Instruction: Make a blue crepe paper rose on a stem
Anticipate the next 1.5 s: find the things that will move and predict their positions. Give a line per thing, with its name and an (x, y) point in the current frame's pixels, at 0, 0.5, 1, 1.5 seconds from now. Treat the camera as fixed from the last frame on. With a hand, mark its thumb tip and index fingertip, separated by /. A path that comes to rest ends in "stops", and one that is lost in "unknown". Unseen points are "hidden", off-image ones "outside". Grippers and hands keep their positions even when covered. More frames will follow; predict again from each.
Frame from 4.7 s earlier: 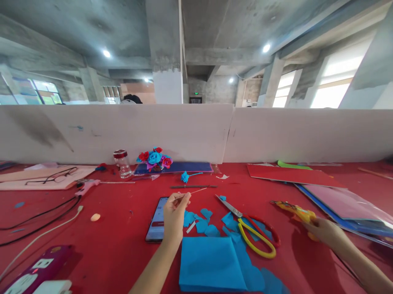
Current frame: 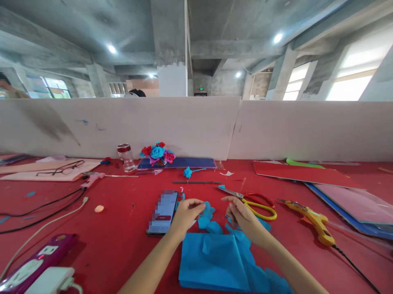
thin wooden stick: (239, 193) (216, 200) (213, 211) (214, 214)
small blue crepe paper petal: (207, 212) (203, 201) stops
left hand: (207, 205)/(206, 206) (203, 198)/(199, 201) stops
right hand: (229, 202)/(221, 203) (221, 211)/(224, 225) (217, 218)/(218, 233) (218, 220)/(219, 234)

